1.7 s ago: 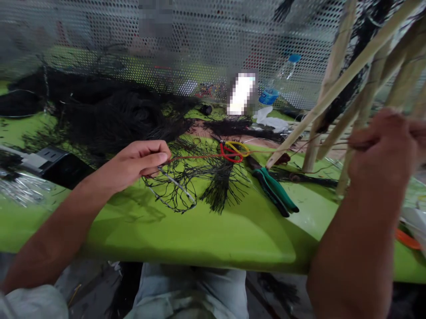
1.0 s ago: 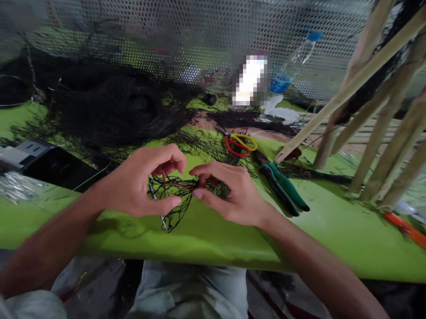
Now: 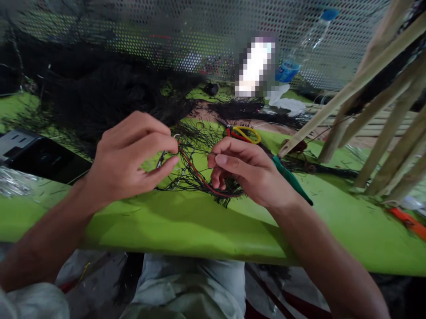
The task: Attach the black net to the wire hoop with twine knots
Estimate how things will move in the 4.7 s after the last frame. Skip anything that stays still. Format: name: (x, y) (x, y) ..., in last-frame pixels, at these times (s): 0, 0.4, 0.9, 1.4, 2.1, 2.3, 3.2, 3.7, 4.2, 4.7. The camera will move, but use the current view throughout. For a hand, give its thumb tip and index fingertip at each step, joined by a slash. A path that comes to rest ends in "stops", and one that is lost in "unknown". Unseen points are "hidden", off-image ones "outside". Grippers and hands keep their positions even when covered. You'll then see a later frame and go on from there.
black net on wire hoop: (186, 175) (200, 175) (200, 178) (195, 182) (194, 180) (192, 180) (193, 158) (191, 162) (186, 167) (193, 168)
red twine: (198, 179) (201, 191) (202, 197) (196, 203) (203, 199) (204, 199) (183, 172) (191, 167) (186, 166) (203, 164)
left hand: (171, 159)/(178, 154) (177, 182)/(175, 185) (174, 183)/(172, 188) (175, 186)/(167, 189) (170, 161)/(178, 157) (178, 162)/(193, 142) (150, 131)/(165, 119) (166, 150)/(185, 139) (173, 162)/(200, 150) (184, 170)/(194, 157)
right hand: (212, 157)/(215, 161) (217, 155)/(218, 163) (217, 156)/(218, 160) (191, 189)/(193, 184) (200, 165)/(196, 170) (203, 162)/(198, 166) (238, 141)/(239, 148) (214, 170)/(214, 170) (189, 174)/(187, 176) (200, 169)/(213, 185)

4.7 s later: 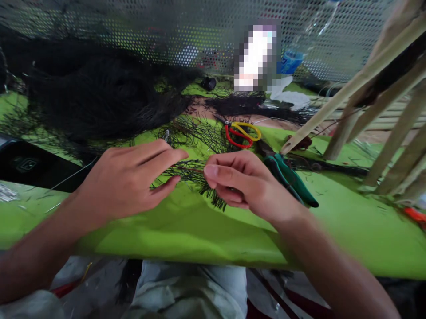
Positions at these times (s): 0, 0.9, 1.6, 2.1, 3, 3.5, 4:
black net on wire hoop: (186, 170) (180, 160) (173, 161) (170, 169) (173, 163) (164, 165) (166, 165)
red twine: (196, 166) (258, 105) (173, 153) (177, 160) (168, 166) (172, 155) (175, 156)
left hand: (176, 173)/(187, 158) (151, 151)/(163, 144) (154, 151)/(170, 136) (160, 156)/(178, 152) (157, 155)/(162, 154) (155, 154)/(157, 153) (163, 159)/(164, 158)
right hand: (191, 172)/(208, 189) (350, 88)/(367, 43) (168, 170)/(169, 157) (180, 162)/(174, 160) (169, 183)/(162, 179) (169, 166)/(165, 161) (171, 164)/(175, 172)

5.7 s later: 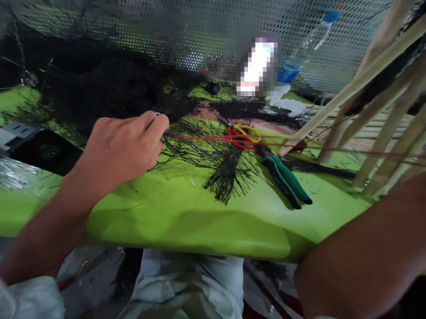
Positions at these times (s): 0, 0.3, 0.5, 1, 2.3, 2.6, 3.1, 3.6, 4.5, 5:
black net on wire hoop: (183, 151) (187, 155) (189, 157) (181, 159) (183, 161) (184, 162) (183, 160) (183, 162) stops
red twine: (280, 145) (218, 166) (203, 165) (185, 159) (183, 153) (186, 151) (186, 147) (202, 139) (195, 147) (189, 152)
left hand: (153, 133)/(159, 133) (170, 142)/(171, 135) (172, 147)/(174, 140) (173, 148)/(174, 148) (176, 151)/(182, 144) (179, 152)/(184, 147) (176, 149)/(182, 146) (175, 157)/(186, 145) (178, 154)/(186, 154) (176, 156)/(175, 156)

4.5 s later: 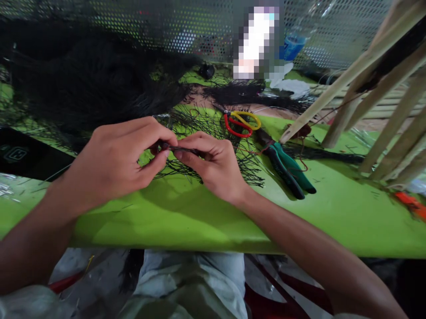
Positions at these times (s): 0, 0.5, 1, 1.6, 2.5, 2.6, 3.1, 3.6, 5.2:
black net on wire hoop: (174, 158) (175, 158) (172, 154) (171, 155) (173, 158) (172, 158) (172, 151) (177, 138) (168, 134)
red twine: (185, 139) (179, 145) (173, 142) (175, 144) (179, 152) (179, 152) (178, 152) (162, 192) (233, 106)
left hand: (166, 148)/(175, 147) (164, 151)/(164, 150) (162, 145)/(167, 149) (164, 146)/(168, 150) (169, 146)/(172, 148) (169, 145)/(169, 146) (166, 136)/(169, 136) (158, 124)/(160, 125) (139, 110)/(145, 112)
right hand: (176, 153)/(166, 152) (176, 148)/(168, 149) (186, 150)/(168, 152) (177, 152)/(170, 154) (185, 158)/(182, 166) (182, 160)/(180, 167) (177, 157)/(180, 158) (154, 248)/(167, 247) unknown

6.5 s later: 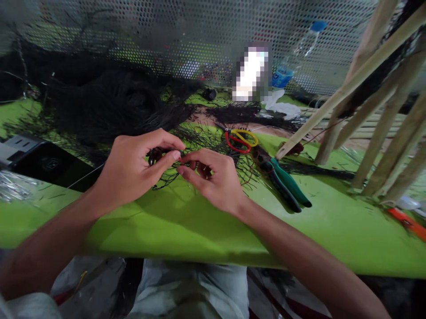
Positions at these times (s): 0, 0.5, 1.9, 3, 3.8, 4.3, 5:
black net on wire hoop: (173, 167) (183, 167) (181, 171) (187, 172) (191, 167) (187, 170) (187, 167)
red twine: (184, 162) (190, 159) (188, 166) (200, 171) (201, 170) (188, 182) (191, 170)
left hand: (176, 151)/(180, 148) (177, 156)/(185, 159) (180, 163)/(184, 163) (183, 175)/(185, 174) (180, 182)/(190, 181) (178, 180)/(186, 176) (177, 173)/(186, 172)
right hand: (180, 166)/(180, 164) (192, 164)/(194, 171) (187, 171)/(177, 159) (212, 157)/(213, 149) (206, 157)/(217, 150) (189, 173)/(187, 174) (196, 172)/(185, 159)

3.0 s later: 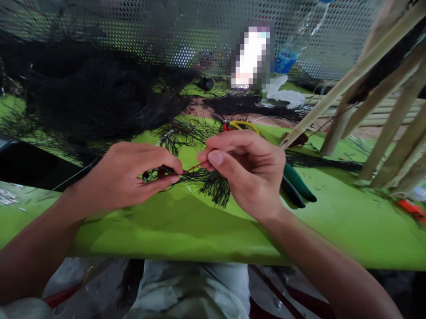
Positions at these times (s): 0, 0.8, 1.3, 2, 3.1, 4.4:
black net on wire hoop: (180, 170) (185, 164) (180, 168) (180, 164) (167, 159) (169, 160)
red twine: (193, 168) (195, 168) (181, 180) (185, 168) (173, 149) (177, 153)
left hand: (176, 173)/(178, 172) (173, 181)/(183, 179) (171, 178)/(179, 174) (170, 171)/(179, 169) (166, 155)/(166, 156) (168, 149)/(173, 152)
right hand: (205, 153)/(205, 143) (198, 153)/(211, 144) (182, 171)/(179, 172) (190, 169)/(177, 155) (173, 163)/(169, 158) (181, 160)/(175, 167)

